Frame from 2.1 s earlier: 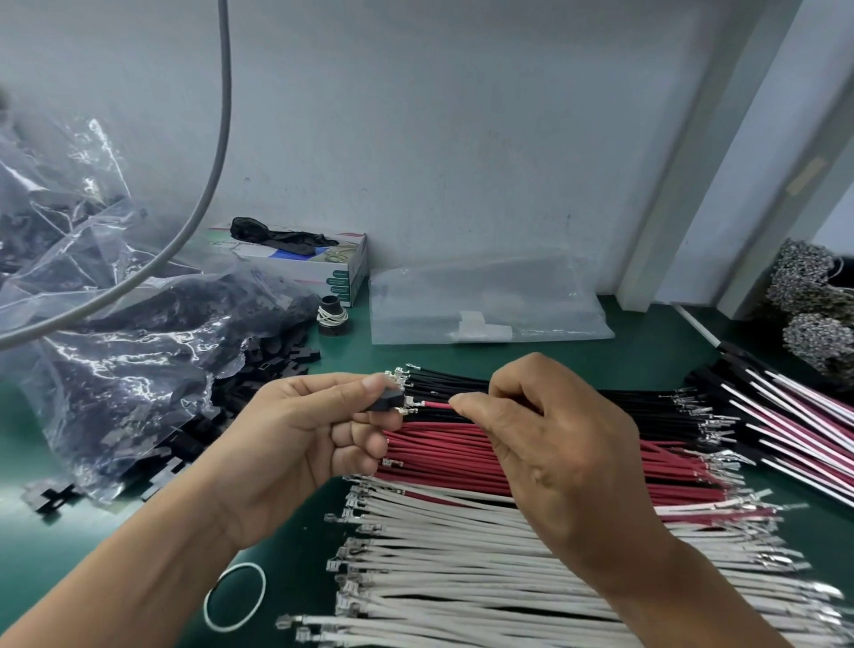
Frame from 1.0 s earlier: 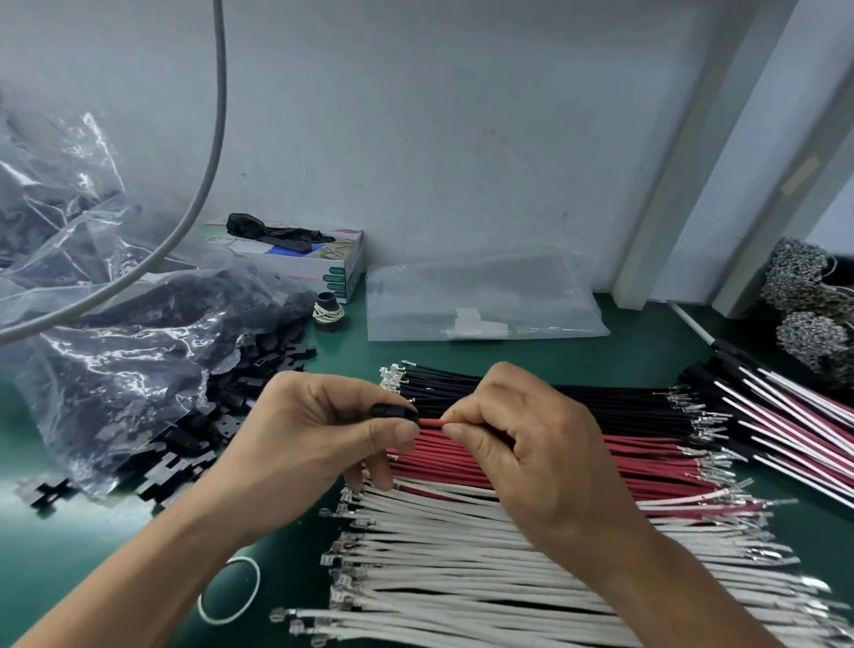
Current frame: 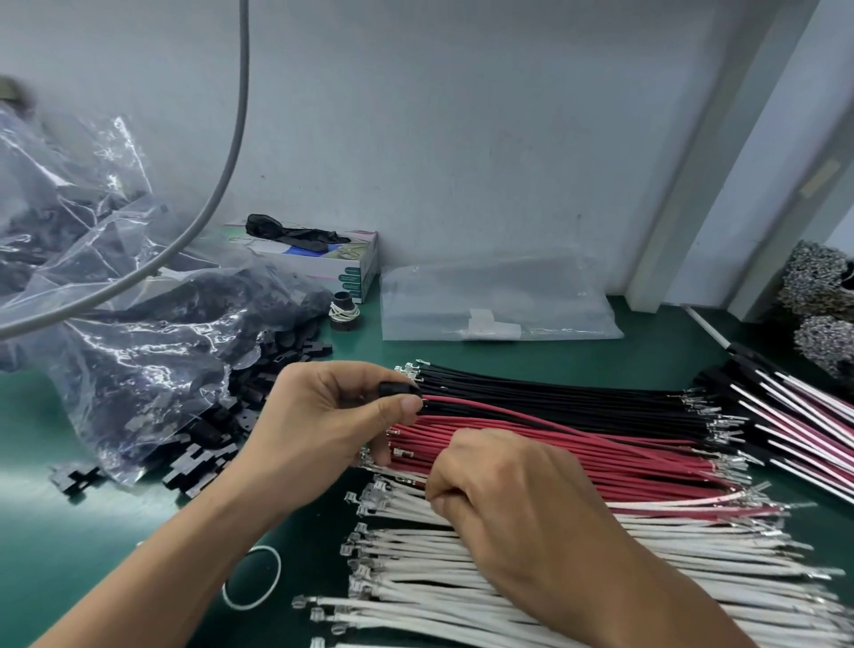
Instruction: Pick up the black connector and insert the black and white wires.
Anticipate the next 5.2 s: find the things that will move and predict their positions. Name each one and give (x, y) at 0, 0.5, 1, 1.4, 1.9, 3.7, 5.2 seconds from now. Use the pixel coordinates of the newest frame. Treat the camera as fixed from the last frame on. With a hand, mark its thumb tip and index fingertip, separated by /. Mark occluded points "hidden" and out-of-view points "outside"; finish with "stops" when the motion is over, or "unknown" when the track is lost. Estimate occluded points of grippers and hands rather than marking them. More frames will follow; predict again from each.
black connector: (398, 390) (398, 389) (402, 395) (401, 396) (407, 415) outside hidden
red wire: (574, 432) (569, 429) (448, 404) (449, 406) (446, 419) outside hidden
white wire: hidden (431, 493) (467, 404) (534, 436) (454, 427) outside hidden
black wire: (536, 426) hidden hidden hidden hidden outside hidden
left hand: (416, 404)/(415, 392) (416, 404)/(415, 389) (414, 416)/(418, 392) (416, 418)/(419, 394) (430, 432)/(434, 414) (313, 408)/(305, 397) (344, 378)/(335, 363)
right hand: (433, 484)/(434, 492) (439, 495)/(430, 487) (478, 417)/(462, 408) (474, 419)/(459, 410) (472, 426)/(454, 424) outside (498, 346)/(477, 352)

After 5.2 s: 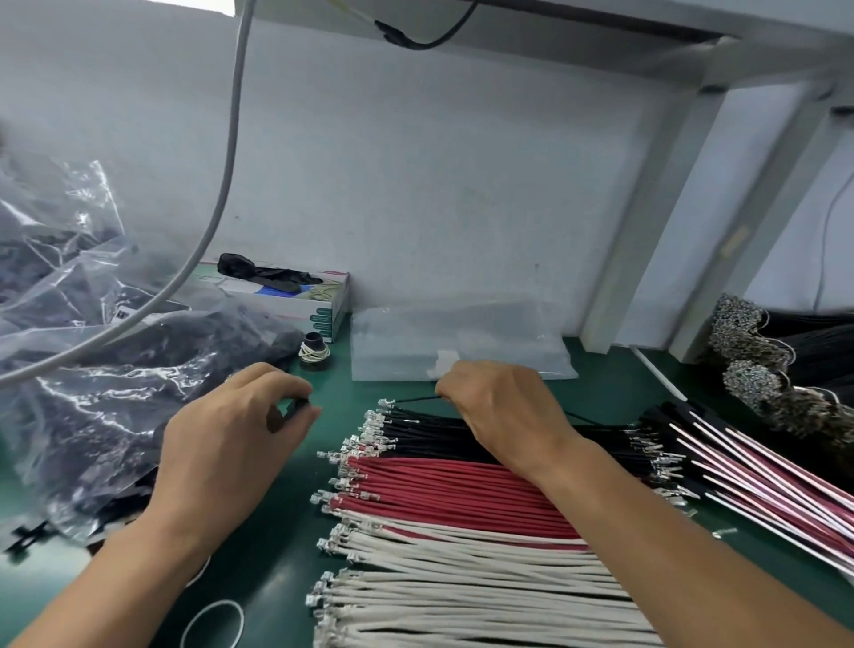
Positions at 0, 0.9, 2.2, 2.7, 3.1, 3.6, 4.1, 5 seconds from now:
black connector: (296, 405) (374, 436) (389, 460) (383, 437) (362, 430) (371, 436) (357, 421) (375, 430)
black wire: (567, 413) (454, 438) (424, 460) (430, 438) hidden hidden hidden hidden
red wire: hidden hidden hidden hidden hidden hidden (408, 453) (423, 442)
left hand: (314, 421)/(306, 406) (388, 460)/(386, 416) (398, 486)/(403, 450) (396, 456)/(396, 426) (382, 442)/(384, 414) (392, 446)/(390, 420) (375, 430)/(377, 407) (369, 413)/(382, 421)
right hand: (463, 389)/(444, 394) (475, 438)/(472, 442) (440, 449)/(437, 460) (448, 431)/(452, 429) (407, 498)/(408, 497) (409, 482)/(409, 484) (432, 465)/(415, 458) (444, 444)/(437, 438)

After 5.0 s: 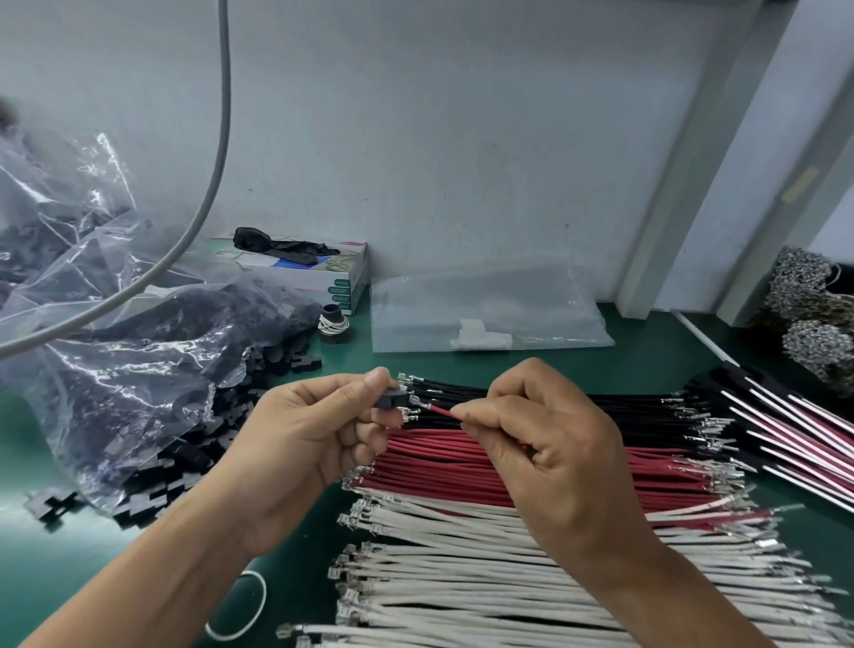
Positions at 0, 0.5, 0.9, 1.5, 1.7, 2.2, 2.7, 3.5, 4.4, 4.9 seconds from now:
black connector: (392, 399) (405, 415) (415, 407) (411, 415) (396, 405) (393, 406) (406, 416) (407, 433) (414, 451) (511, 215)
red wire: (444, 412) (446, 421) (444, 415) (444, 421) (455, 414) (482, 426) hidden hidden hidden (598, 323)
white wire: hidden hidden hidden hidden hidden (458, 458) (466, 430) (457, 443) (447, 462) (626, 341)
left hand: (385, 382)/(401, 391) (405, 388)/(408, 405) (413, 413)/(414, 377) (418, 441)/(418, 412) (410, 426)/(410, 404) (407, 428)/(408, 399) (417, 443)/(421, 411) (421, 459)/(423, 430) (432, 470)/(435, 447) (305, 356)/(312, 327)
right hand: (467, 413)/(460, 407) (467, 419)/(455, 417) (461, 417)/(452, 411) (453, 420)/(457, 426) (465, 440)/(475, 440) (466, 465)/(458, 474) (485, 426)/(485, 437) (475, 442)/(467, 454) (453, 453)/(464, 468) (598, 347)/(594, 361)

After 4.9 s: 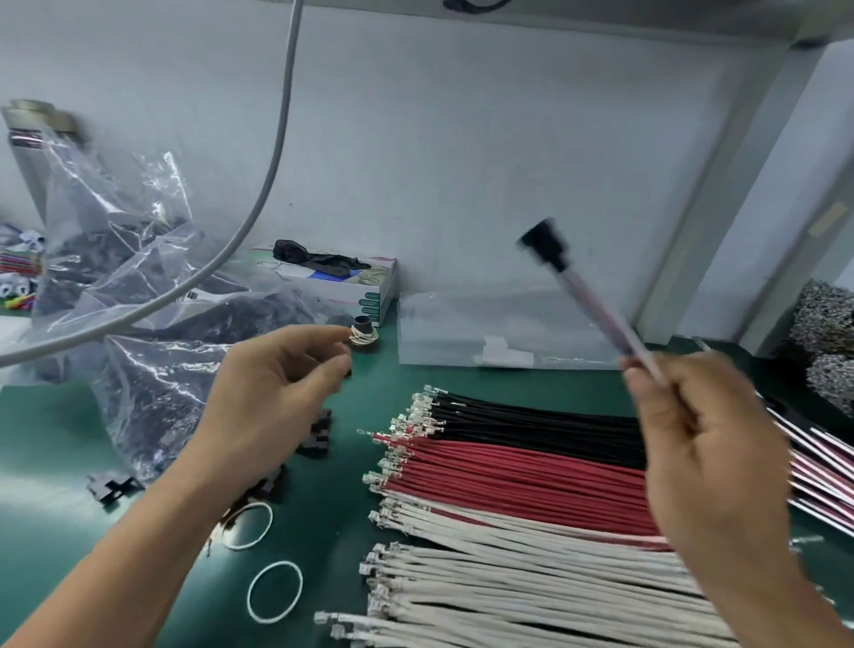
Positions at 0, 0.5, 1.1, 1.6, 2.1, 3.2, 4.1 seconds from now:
black connector: (544, 243) outside hidden hidden hidden hidden hidden
black wire: (617, 350) outside hidden hidden hidden hidden hidden
red wire: (624, 347) outside hidden hidden hidden hidden hidden
white wire: (651, 366) outside hidden hidden hidden hidden hidden
black connector: hidden hidden (332, 420) (359, 419) (375, 413) (378, 402) (385, 410)
left hand: (345, 364)/(352, 337) (331, 460)/(317, 440) (327, 439)/(346, 419) (343, 430)/(380, 420) (375, 443)/(400, 417) (380, 433)/(402, 401) (395, 421)/(408, 400)
right hand: (623, 370)/(619, 383) outside outside (482, 389)/(473, 379) (493, 400)/(484, 390) (538, 402)/(524, 387) (479, 400)/(483, 402)

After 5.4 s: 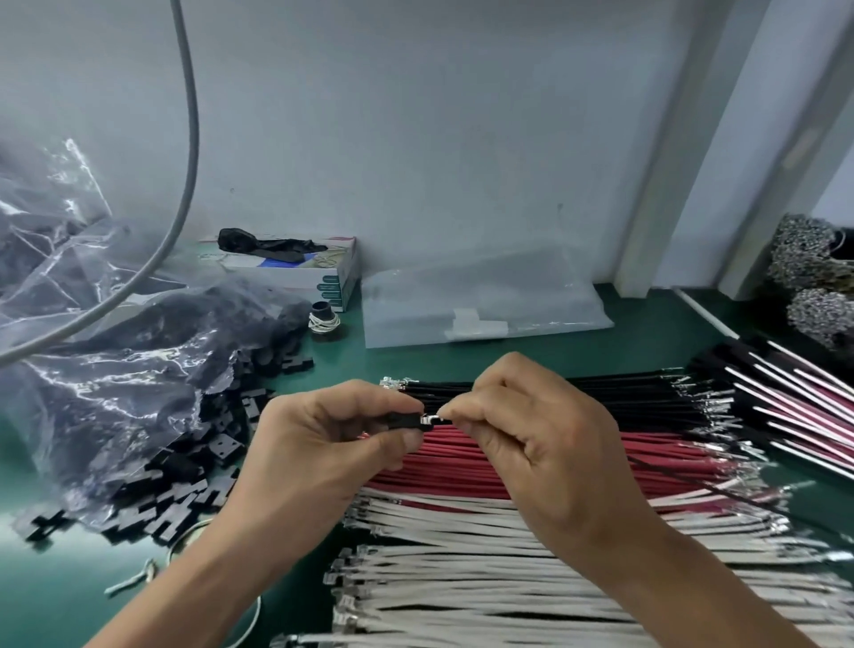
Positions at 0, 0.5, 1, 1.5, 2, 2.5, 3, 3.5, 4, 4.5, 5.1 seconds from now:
black connector: (404, 421) (409, 435) (407, 433) (358, 390) (349, 380) (354, 382) (369, 384) (371, 391) (392, 386) (389, 424) (378, 402)
black wire: (632, 461) (620, 474) (614, 467) (588, 432) (592, 428) (602, 436) hidden hidden hidden hidden (583, 439)
red wire: hidden hidden hidden hidden (414, 424) (425, 408) (432, 391) (424, 403) (441, 402) (431, 432) (575, 413)
left hand: (418, 449)/(418, 411) (424, 456)/(425, 422) (417, 452)/(416, 415) (379, 406)/(375, 379) (366, 392)/(363, 367) (362, 384)/(361, 361) (354, 365)/(378, 373) (358, 372)/(383, 382) (405, 415)/(394, 371) (406, 441)/(410, 424) (400, 417)/(397, 405)
right hand: (456, 407)/(445, 404) (444, 423)/(430, 423) (450, 417)/(449, 424) (418, 477)/(419, 461) (459, 428)/(428, 419) (449, 410)/(428, 397) (466, 398)/(443, 381) (478, 403)/(453, 390) (464, 409)/(441, 408) (450, 422)/(441, 432) (413, 552)/(417, 503)

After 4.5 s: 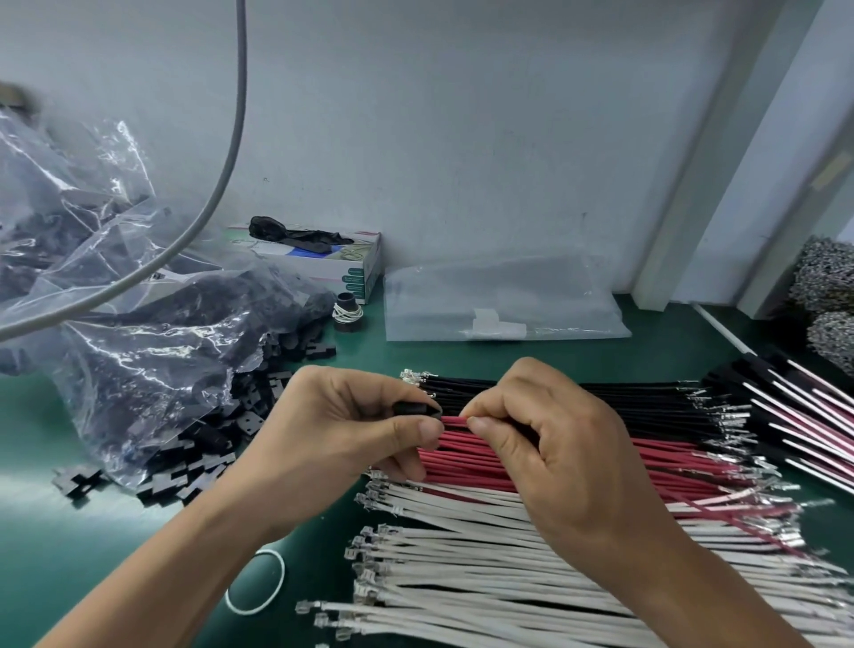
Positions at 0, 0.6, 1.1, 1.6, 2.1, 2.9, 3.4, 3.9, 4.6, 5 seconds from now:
black connector: (416, 410) (407, 389) (412, 397) (419, 408) (417, 416) (423, 434) (409, 321) hidden hidden hidden
black wire: hidden (606, 437) hidden hidden hidden hidden (517, 379) hidden hidden hidden
red wire: (456, 421) (599, 411) (629, 424) hidden hidden hidden (523, 376) hidden hidden hidden
white wire: hidden hidden (477, 439) (480, 421) (472, 426) (457, 441) (531, 374) hidden hidden hidden
black connector: hidden hidden hidden hidden hidden hidden hidden (313, 387) (348, 366) (321, 386)
left hand: (433, 427)/(436, 412) (428, 404)/(425, 393) (427, 416)/(428, 394) (438, 433)/(444, 405) (448, 431)/(443, 417) (451, 447)/(449, 447) (345, 340)/(360, 315) (299, 408)/(317, 389) (354, 383)/(364, 346) (327, 393)/(336, 382)
right hand: (476, 413)/(466, 422) (435, 532)/(439, 488) (492, 435)/(486, 455) (501, 417)/(492, 425) (497, 416)/(494, 426) (475, 429)/(479, 448) (538, 380)/(527, 382) unknown

